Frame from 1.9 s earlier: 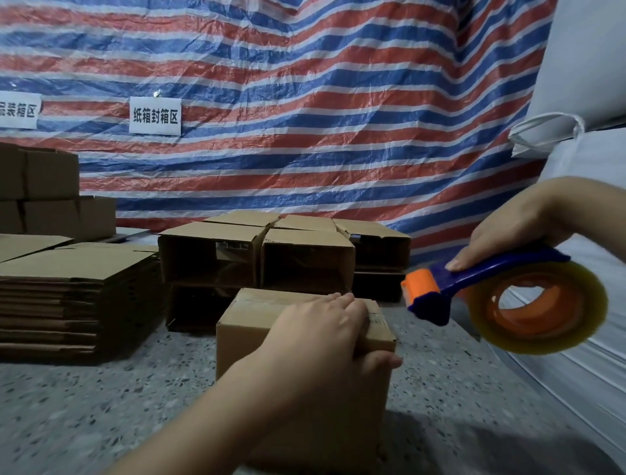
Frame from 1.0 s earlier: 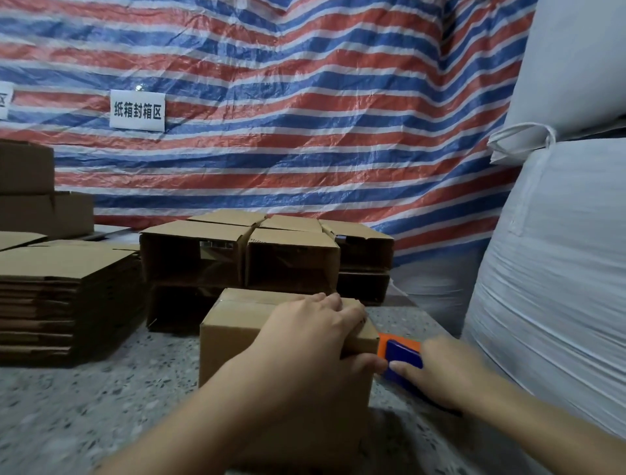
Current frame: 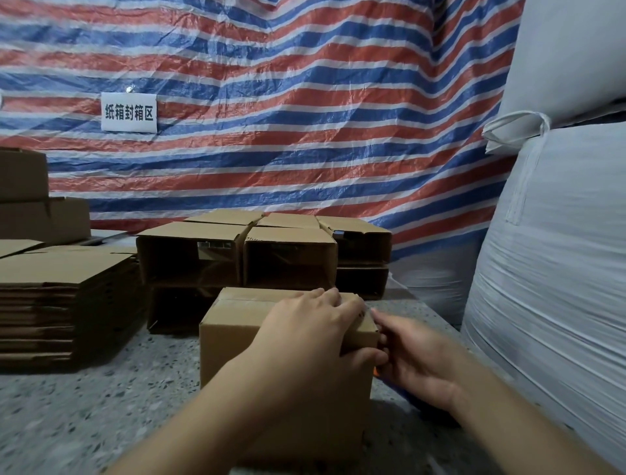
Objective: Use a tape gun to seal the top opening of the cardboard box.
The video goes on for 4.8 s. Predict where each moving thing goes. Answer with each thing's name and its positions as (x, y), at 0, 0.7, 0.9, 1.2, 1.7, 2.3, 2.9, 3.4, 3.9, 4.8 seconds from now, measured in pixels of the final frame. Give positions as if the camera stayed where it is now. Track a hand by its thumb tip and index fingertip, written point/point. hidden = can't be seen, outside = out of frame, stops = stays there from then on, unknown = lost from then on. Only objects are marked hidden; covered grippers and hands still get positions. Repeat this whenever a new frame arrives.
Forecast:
small brown cardboard box: (287, 374) (286, 376) (286, 375) (288, 375) (286, 374) (288, 372) (369, 256) (412, 251) (395, 292) (389, 288)
left hand: (387, 346)/(370, 291) (389, 348)/(370, 290) (390, 350)/(366, 283) (381, 349)/(360, 261) (382, 332)/(365, 255) (177, 311)/(192, 330) (288, 261)/(290, 242) (390, 291)/(370, 230) (364, 288)/(361, 269) (386, 292)/(366, 295)
right hand: (366, 310)/(360, 328) (357, 318)/(332, 346) (397, 298)/(370, 295) (383, 314)/(354, 286) (369, 349)/(348, 333) (331, 375)/(356, 335) (434, 254)/(412, 257) (448, 229)/(440, 233) (410, 275)/(406, 288) (416, 264)/(414, 273)

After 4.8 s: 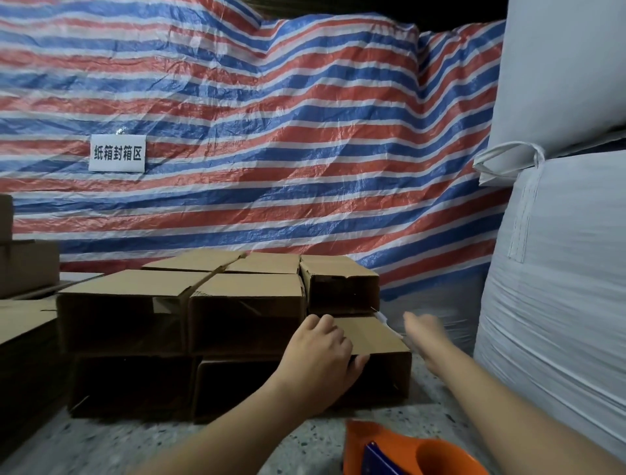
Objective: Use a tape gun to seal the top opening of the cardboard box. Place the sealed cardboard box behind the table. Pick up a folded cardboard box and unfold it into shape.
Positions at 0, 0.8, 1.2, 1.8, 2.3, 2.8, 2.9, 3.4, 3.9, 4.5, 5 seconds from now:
small brown cardboard box: (364, 360) (278, 389) stops
small brown cardboard box: (24, 318) (24, 318) (24, 318) outside outside (35, 197) (67, 185) (239, 246) (271, 343) (261, 402) (263, 411)
left hand: (366, 360)/(341, 363) (80, 305)/(69, 339) (28, 324)/(7, 305) outside outside outside outside outside (90, 227)/(102, 263) (100, 311)/(104, 331) (119, 320)/(112, 339)
right hand: (407, 316)/(405, 326) (268, 254)/(261, 285) (208, 263)/(210, 275) (182, 276)/(180, 307) (184, 269)/(180, 299) (160, 190)/(146, 227) (170, 164)/(158, 198) (273, 97)/(271, 139) (319, 250)/(307, 284) (316, 319)/(305, 354) (309, 325)/(288, 351)

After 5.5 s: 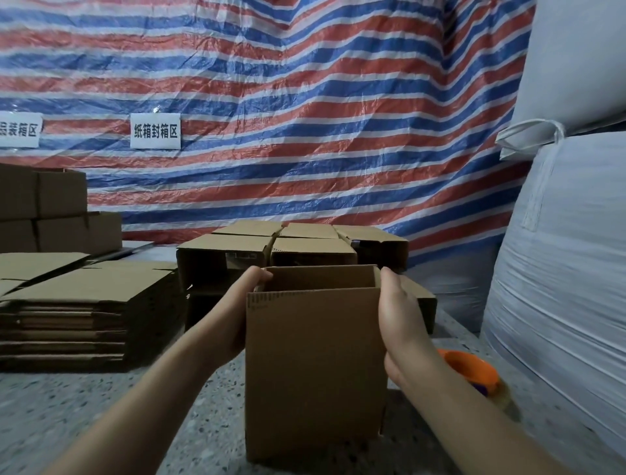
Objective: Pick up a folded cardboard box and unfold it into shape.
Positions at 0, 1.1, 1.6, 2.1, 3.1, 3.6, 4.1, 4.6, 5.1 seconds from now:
small brown cardboard box: (315, 360) (317, 358) (315, 361) (315, 359) (313, 362) (311, 368) (311, 369) (312, 374) (313, 375)
left hand: (272, 277)/(287, 293) (267, 282)/(282, 293) (277, 301)/(285, 320) (266, 304)/(258, 283) (257, 306)/(274, 293) (268, 302)/(271, 308) (269, 307)/(254, 252) (261, 303)/(276, 302) (359, 327)/(359, 288)
right hand: (384, 266)/(362, 274) (388, 282)/(354, 301) (378, 290)/(357, 319) (388, 283)/(347, 299) (362, 294)/(366, 282) (360, 300)/(353, 304) (356, 316)/(368, 258) (365, 309)/(347, 307) (365, 306)/(348, 307)

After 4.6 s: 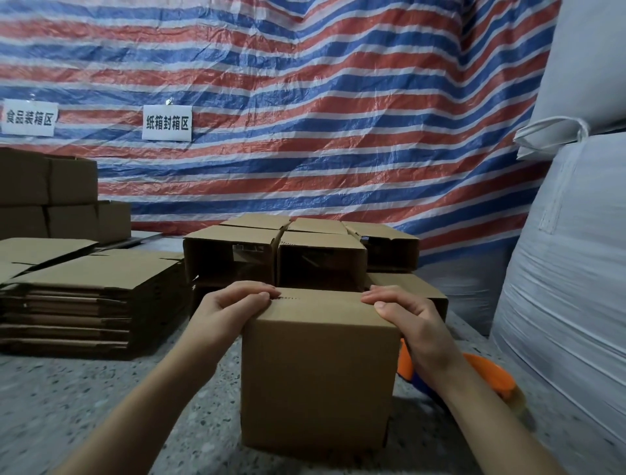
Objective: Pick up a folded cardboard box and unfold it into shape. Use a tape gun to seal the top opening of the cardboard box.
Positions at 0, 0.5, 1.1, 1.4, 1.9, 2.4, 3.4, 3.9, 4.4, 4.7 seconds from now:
orange and blue tape gun: (479, 379) (479, 379) (443, 378) (440, 375) (413, 232) (375, 249) (358, 250) (372, 255) (362, 258) (352, 258)
left hand: (268, 296)/(283, 295) (369, 324)/(369, 284) (365, 322)/(366, 288) (365, 322)/(365, 289) (363, 322)/(363, 292) (298, 251)/(319, 266) (288, 244)/(297, 248) (255, 246)/(266, 250) (255, 254)/(256, 281) (246, 274)/(250, 300)
right hand: (376, 305)/(356, 303) (375, 303)/(357, 303) (417, 366)/(449, 357) (419, 372)/(452, 384) (412, 190)/(402, 226) (356, 200)/(361, 236) (334, 209)/(347, 238) (334, 221)/(363, 240) (321, 233)/(349, 241) (307, 243)/(338, 251)

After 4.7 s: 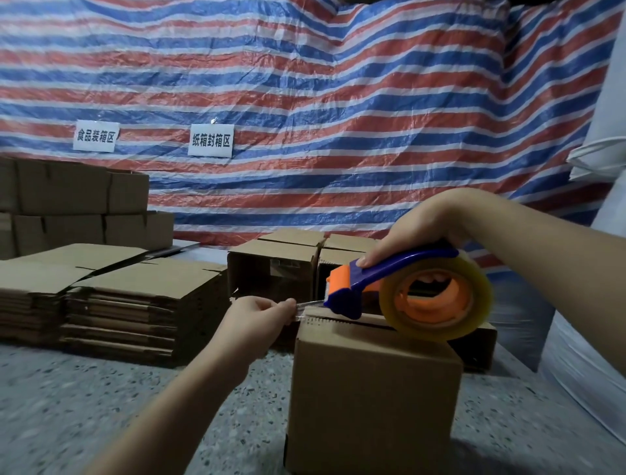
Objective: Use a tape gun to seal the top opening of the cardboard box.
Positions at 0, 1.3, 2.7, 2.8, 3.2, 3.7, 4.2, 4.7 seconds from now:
orange and blue tape gun: (416, 289) (411, 294) (514, 306) (522, 307) (527, 320) (581, 325) (588, 391) (492, 400)
small brown cardboard box: (372, 394) (371, 400) (378, 401) (378, 399) (382, 399) stops
left hand: (293, 294)/(296, 320) (322, 295)/(322, 324) (395, 362)/(377, 319) (395, 360)/(377, 319) (443, 364)/(406, 307) (470, 385)/(427, 334) (469, 388)/(446, 323) (470, 388)/(443, 324)

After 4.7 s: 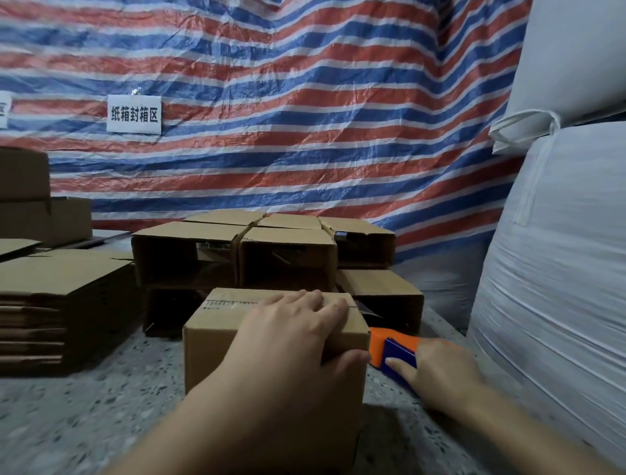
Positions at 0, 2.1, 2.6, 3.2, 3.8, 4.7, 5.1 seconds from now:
small brown cardboard box: (276, 380) (290, 363) (337, 286) (409, 212) (384, 257) (378, 260) (378, 260)
left hand: (371, 356)/(355, 293) (260, 309)/(232, 241) (253, 269)/(257, 249) (395, 211)/(363, 174) (349, 241)/(347, 239) (340, 207)/(318, 224) (226, 218)/(183, 258)
right hand: (381, 353)/(415, 359) (411, 306)/(429, 266) (411, 261)/(396, 277) (437, 191)/(437, 201) (405, 239)/(399, 244) (416, 207)/(406, 219) (335, 198)/(323, 217)

